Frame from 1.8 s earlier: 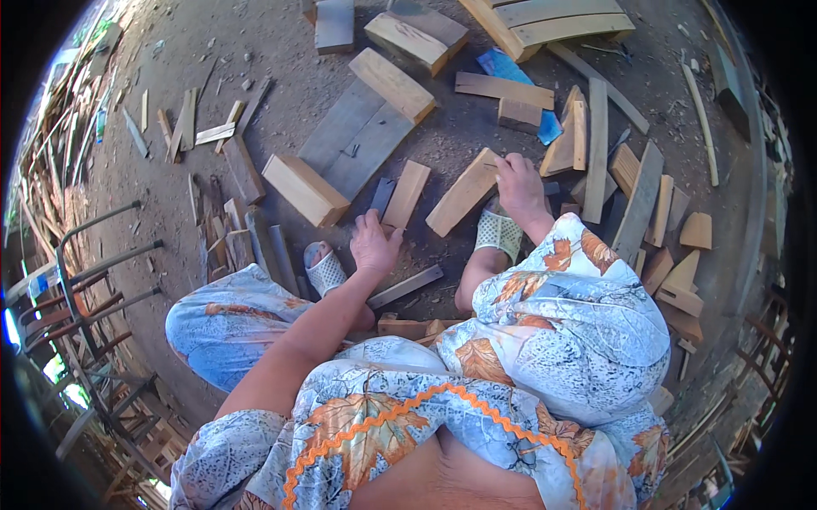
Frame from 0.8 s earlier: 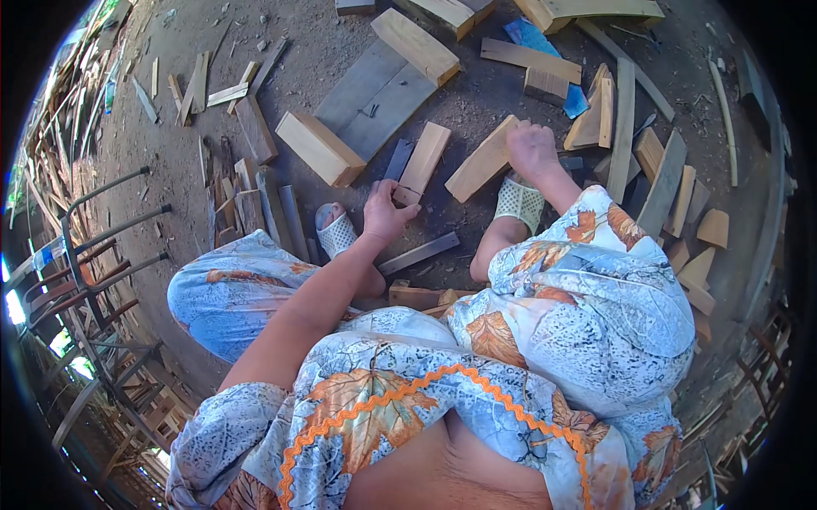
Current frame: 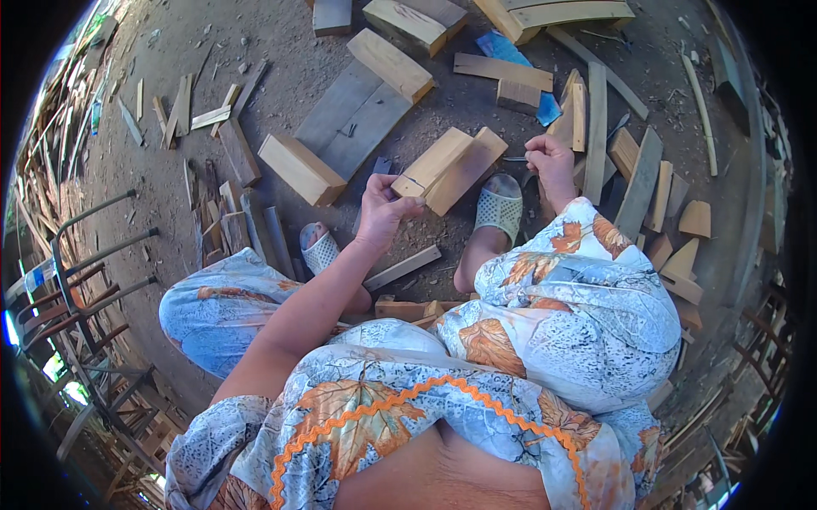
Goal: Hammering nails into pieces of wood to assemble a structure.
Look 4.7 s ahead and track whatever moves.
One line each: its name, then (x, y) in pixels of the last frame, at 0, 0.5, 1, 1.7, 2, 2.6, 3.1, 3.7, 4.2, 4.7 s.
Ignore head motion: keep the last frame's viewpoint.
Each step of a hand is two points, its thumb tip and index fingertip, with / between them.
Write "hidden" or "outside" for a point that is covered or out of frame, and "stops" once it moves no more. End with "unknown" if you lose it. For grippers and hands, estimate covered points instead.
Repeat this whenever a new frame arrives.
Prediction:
short light wooden block: (433, 163) (453, 172) (451, 173) (453, 172) (457, 169) (463, 166) stops
claw hammer with wooden handle: hidden hidden hidden hidden hidden hidden hidden hidden (545, 201) (547, 178)
small thin nail: (412, 181) (424, 186) (428, 189) (429, 190) hidden hidden hidden hidden hidden hidden
left hand: (420, 200)/(401, 181) (427, 206)/(414, 179) (429, 211)/(417, 180) (432, 211)/(419, 179) (449, 183)/(440, 159) (484, 168)/(481, 152) stops
right hand: (527, 153)/(526, 148) (510, 154)/(508, 152) (488, 153)/(487, 155) (488, 152)/(488, 153) (486, 153)/(488, 156) (484, 157)/(489, 160) (485, 156)/(491, 159) (517, 171)/(523, 166) (554, 227)/(568, 214) (546, 210)/(546, 194)

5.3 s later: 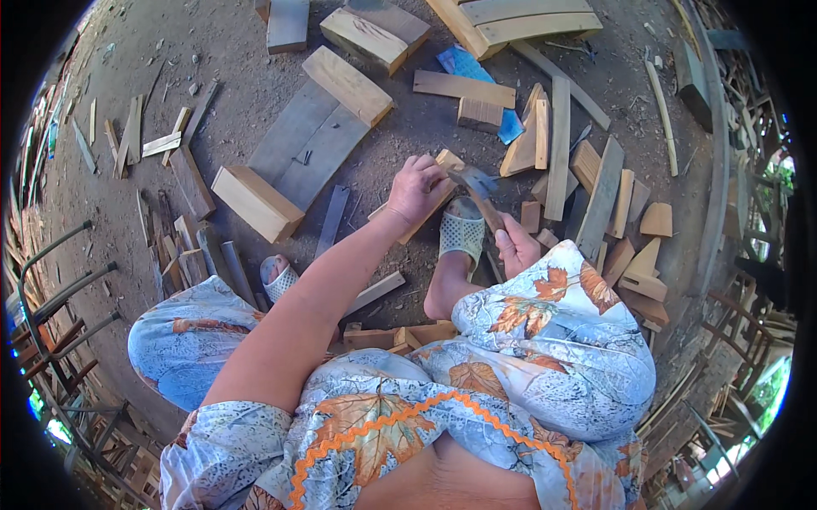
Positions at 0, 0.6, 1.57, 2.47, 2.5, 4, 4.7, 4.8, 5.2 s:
left hand: (446, 185)/(442, 180) (444, 184)/(441, 180) (438, 203)/(426, 165) (435, 202)/(422, 168) (435, 201)/(422, 167) (437, 185)/(428, 165) stops

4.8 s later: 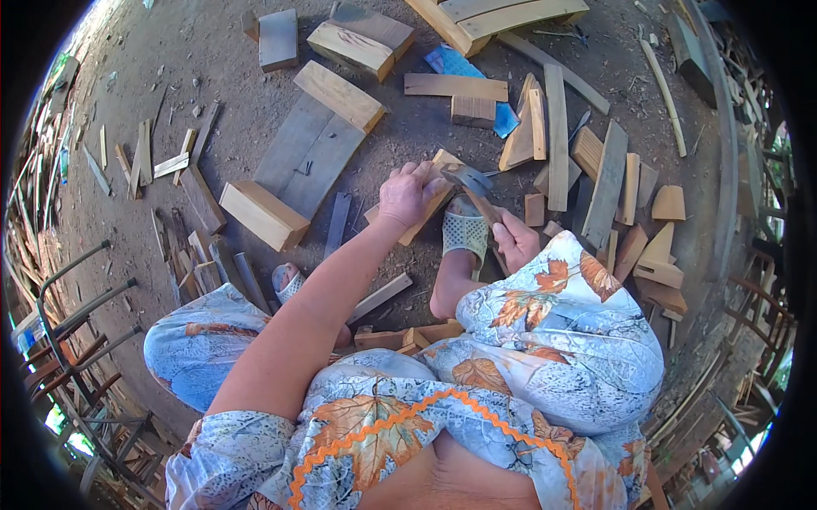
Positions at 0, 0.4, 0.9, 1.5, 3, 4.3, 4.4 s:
right hand: (497, 226)/(492, 209) (496, 228)/(492, 208) (496, 228)/(495, 207) (506, 224)/(501, 202) (505, 211)/(493, 222) (497, 227)/(493, 207) (499, 224)/(494, 207)

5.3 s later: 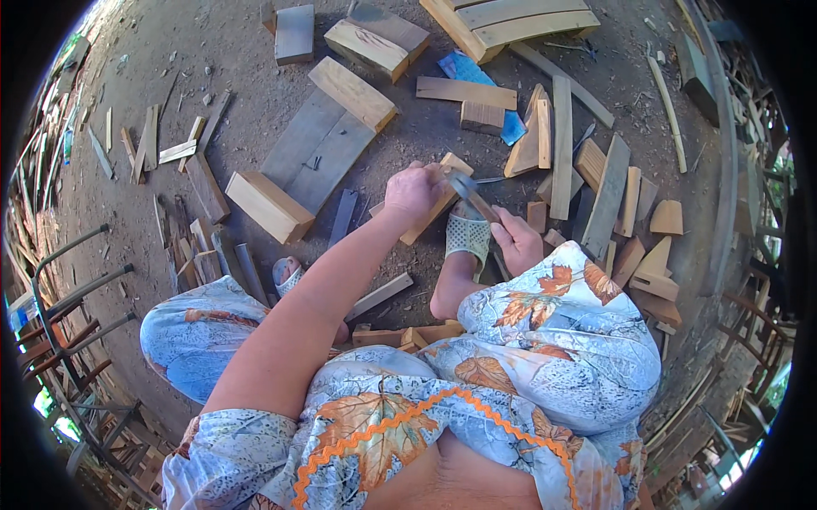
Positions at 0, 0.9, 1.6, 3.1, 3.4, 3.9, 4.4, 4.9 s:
short light wooden block: (421, 190) (421, 189) (422, 189) (424, 188) (424, 186) (435, 183) stops
claw hammer with wooden handle: (480, 205) (489, 209) (484, 204) (487, 205) (486, 202) (501, 198) (482, 198) (496, 195)

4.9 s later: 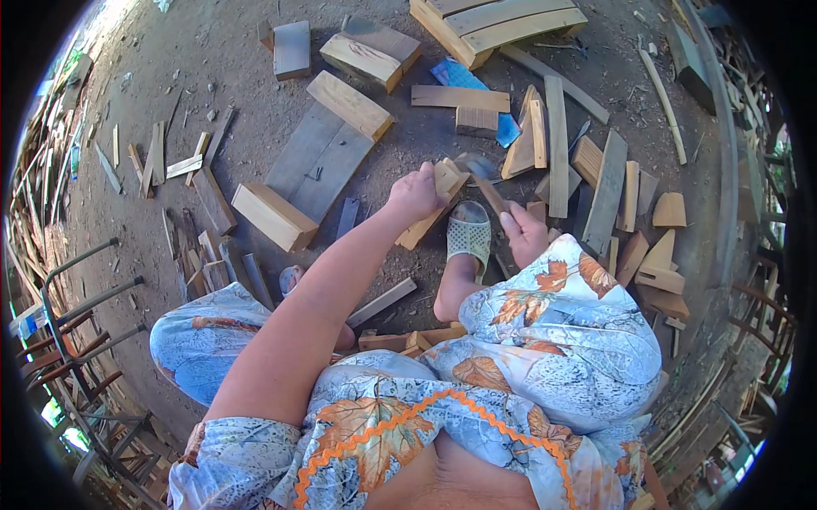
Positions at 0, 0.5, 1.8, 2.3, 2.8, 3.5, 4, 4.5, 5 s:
short light wooden block: (434, 186) (435, 187) (434, 190) (433, 189) (434, 187) (399, 197) (432, 190) stops
left hand: (447, 199)/(425, 176) (448, 199)/(424, 176) (447, 201)/(425, 177) (445, 202)/(424, 177) (448, 200)/(425, 177) (413, 164)/(431, 180) (443, 201)/(422, 167) stops

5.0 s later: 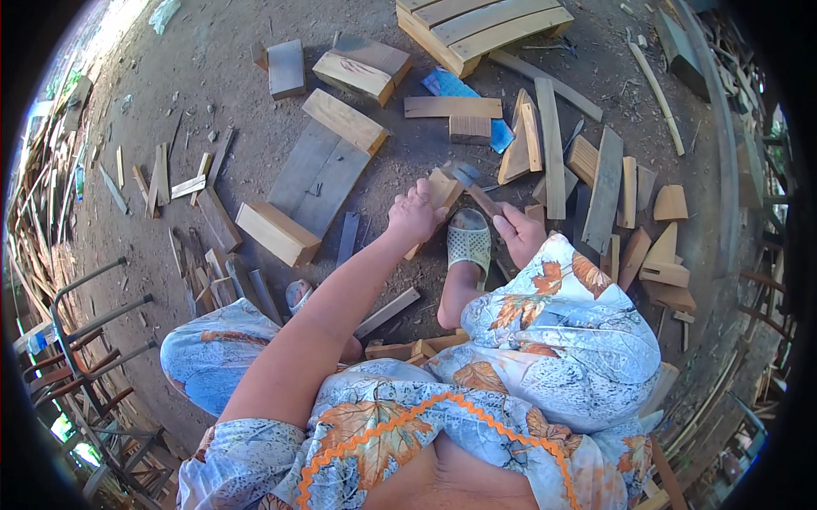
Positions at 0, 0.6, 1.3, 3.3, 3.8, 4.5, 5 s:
claw hammer with wooden handle: (483, 199) (498, 190) (480, 218) (491, 205) (464, 206) (458, 193) (465, 190)
left hand: (444, 213)/(421, 189) (444, 208)/(422, 185) (430, 229)/(409, 206) (443, 227)/(405, 220) (452, 224)/(428, 240) stops
right hand: (497, 219)/(494, 208) (508, 217)/(499, 213) (491, 240)/(497, 240) (502, 226)/(495, 222) (479, 224)/(475, 208) (477, 218)/(473, 206) (480, 216)/(475, 202)

